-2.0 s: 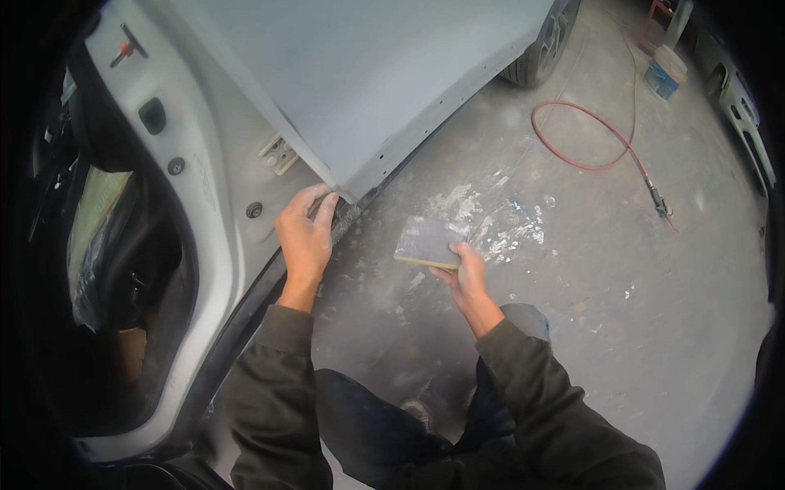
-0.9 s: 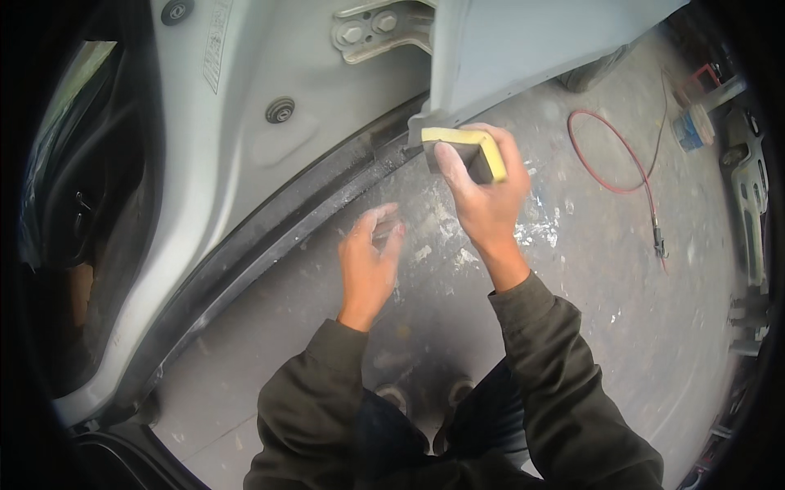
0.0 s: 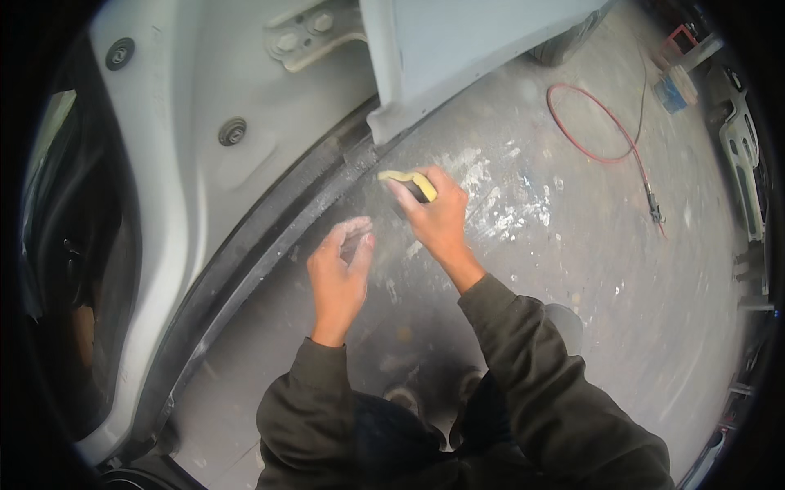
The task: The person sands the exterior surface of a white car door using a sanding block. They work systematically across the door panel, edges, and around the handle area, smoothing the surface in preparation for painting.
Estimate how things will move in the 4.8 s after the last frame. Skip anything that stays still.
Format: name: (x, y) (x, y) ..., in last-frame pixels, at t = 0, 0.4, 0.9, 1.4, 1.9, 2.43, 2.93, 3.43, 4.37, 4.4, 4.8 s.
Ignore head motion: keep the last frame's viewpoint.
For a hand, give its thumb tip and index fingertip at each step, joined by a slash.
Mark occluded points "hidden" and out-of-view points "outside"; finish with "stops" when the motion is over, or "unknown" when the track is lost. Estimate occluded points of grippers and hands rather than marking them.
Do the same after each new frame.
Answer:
yellow-edged gray sanding block: (408, 186) (401, 231) (410, 230) (422, 2) (306, 36) (377, 57) outside outside hidden hidden hidden
left hand: (368, 236)/(363, 220) (370, 234)/(363, 218) (343, 180)/(346, 139) unknown
right hand: (393, 182)/(408, 178) (411, 198)/(410, 199) (410, 251)/(402, 218) (338, 45)/outside (195, 166)/(319, 4) (307, 133)/(376, 17) (377, 1)/outside outside unknown

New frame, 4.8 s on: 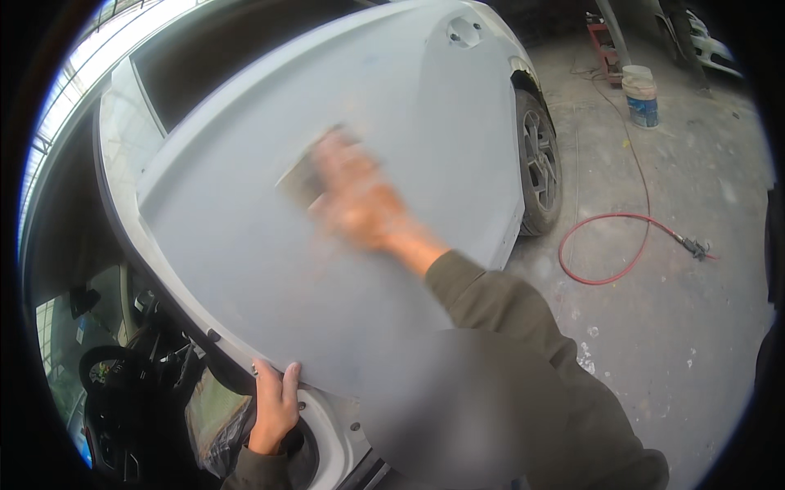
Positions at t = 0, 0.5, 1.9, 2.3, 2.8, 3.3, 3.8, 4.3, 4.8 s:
yellow-edged gray sanding block: (321, 170) (441, 172) (445, 294) (455, 292) (481, 244) (478, 215) (404, 201) (414, 329) (409, 384)
left hand: (294, 367)/(278, 356) (291, 362)/(279, 353) (244, 364)/(218, 339) (243, 361)/(217, 338) (249, 364)/(222, 338) (247, 370)/(216, 343) (262, 375)/(233, 349) (258, 363)/(230, 339) (256, 355)/(229, 334)
right hand: (319, 204)/(327, 145) (416, 184)/(441, 149) (433, 312)/(451, 280) (441, 307)/(463, 279) (470, 249)/(490, 227) (466, 218)/(484, 198) (399, 231)/(411, 187) (403, 353)/(413, 316) (392, 394)/(421, 370)

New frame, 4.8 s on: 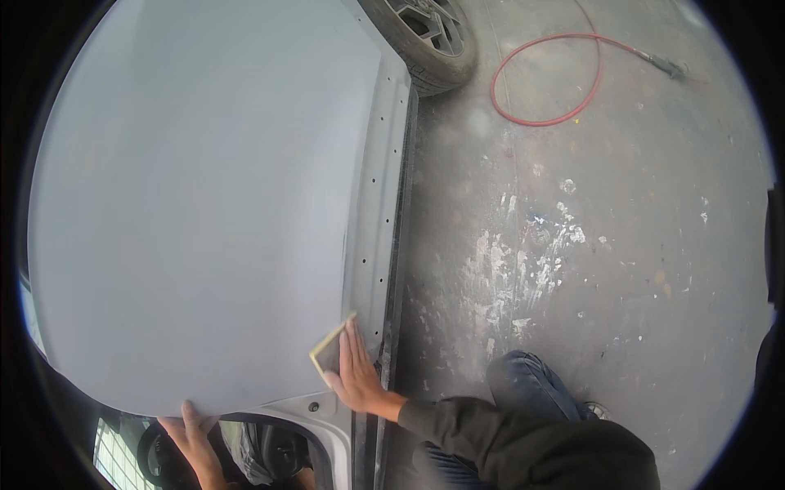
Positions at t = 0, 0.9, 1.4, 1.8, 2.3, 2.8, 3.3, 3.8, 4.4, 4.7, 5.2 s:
yellow-edged gray sanding block: (337, 350) (344, 286) (362, 101) (342, 334) (345, 380) (348, 365) (371, 222) (373, 211) (376, 198) (387, 82) (398, 75)
left hand: (180, 404)/(162, 391) (174, 404)/(158, 392) (177, 413)/(148, 397) (173, 403)/(153, 389) (172, 400)/(158, 387) (175, 392)/(164, 381) (170, 399)/(154, 390) (171, 398)/(153, 388) (190, 407)/(167, 396) (191, 426)/(169, 420) (188, 421)/(166, 417)
right hand: (325, 370)/(344, 328) (320, 306)/(356, 252) (340, 107)/(378, 90) (314, 355)/(349, 309) (327, 399)/(351, 360) (331, 386)/(352, 350) (351, 246)/(378, 211) unknown

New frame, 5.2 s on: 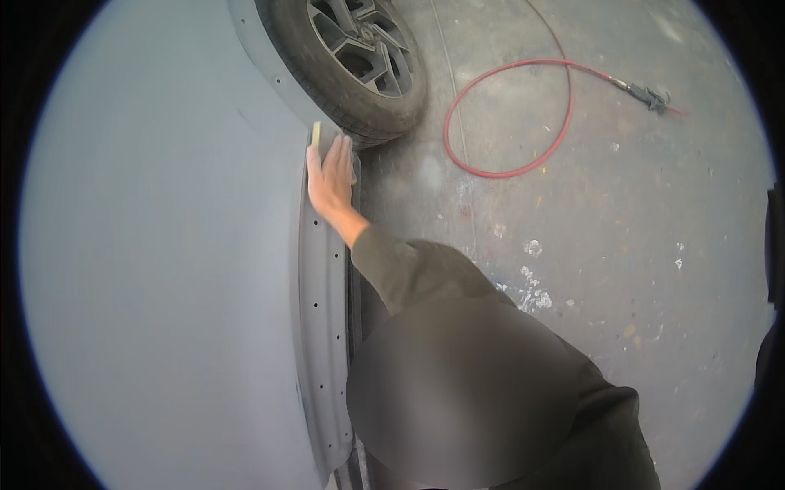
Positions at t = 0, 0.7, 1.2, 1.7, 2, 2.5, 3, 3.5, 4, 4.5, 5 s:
yellow-edged gray sanding block: (331, 148) (337, 423) (323, 356) (373, 450) (355, 434) (318, 455) (291, 457) (265, 302) (285, 232) (293, 285) (325, 200)
right hand: (309, 149)/(343, 136) (319, 442)/(338, 410) (309, 376)/(316, 337) (373, 459)/(368, 452) (351, 438)/(348, 439) (309, 471)/(318, 438) (294, 486)/(273, 459) (247, 348)/(254, 289) (264, 272)/(285, 211) (276, 332)/(277, 268) (305, 197)/(337, 181)

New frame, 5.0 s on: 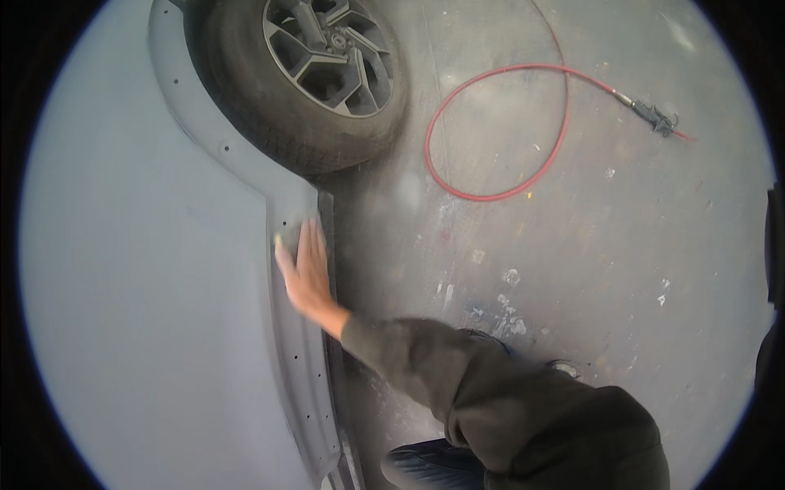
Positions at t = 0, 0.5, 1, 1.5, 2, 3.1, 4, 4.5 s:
yellow-edged gray sanding block: (298, 245) (312, 206) (316, 219) (334, 395) (347, 437) (293, 336) (270, 305) (258, 304)
right hand: (277, 247)/(310, 220) (299, 213)/(315, 194) (308, 215)/(317, 215) (325, 400)/(329, 382) (341, 443)/(345, 431) (282, 359)/(289, 318) (260, 346)/(239, 288) (260, 359)/(229, 304)

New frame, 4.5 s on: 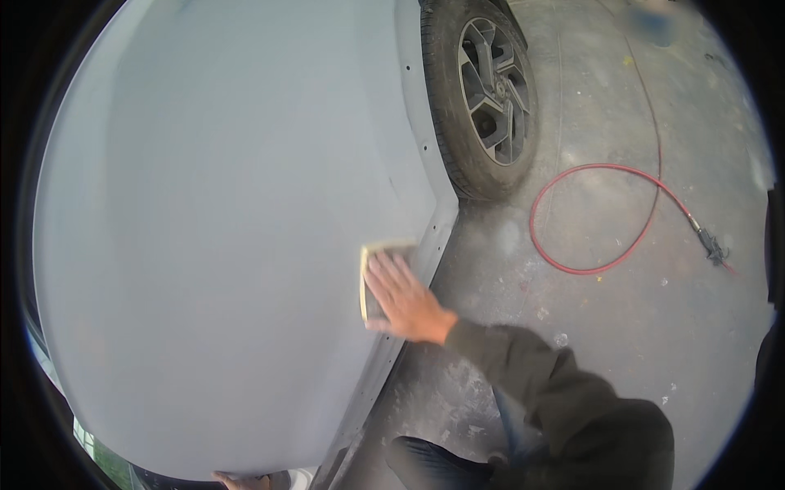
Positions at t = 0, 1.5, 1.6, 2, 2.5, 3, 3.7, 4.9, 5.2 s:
yellow-edged gray sanding block: (389, 282) (365, 228) (391, 204) (351, 363) (297, 376) (230, 370) (166, 155) (91, 346) (175, 11)
left hand: (223, 473)/(222, 460) (217, 479)/(221, 459) (217, 479)/(222, 460) (216, 475)/(221, 457) (222, 466)/(227, 452) (231, 458)/(234, 443) (238, 459)/(238, 449) (247, 455)/(237, 450) (249, 465)/(245, 460)
right hand: (363, 327)/(364, 271) (314, 347)/(303, 294) (317, 329)/(317, 272) (350, 395)/(329, 360) (303, 396)/(277, 364) (256, 398)/(211, 367) (173, 228)/(142, 163) (127, 376)/(74, 348) (143, 59)/(159, 3)

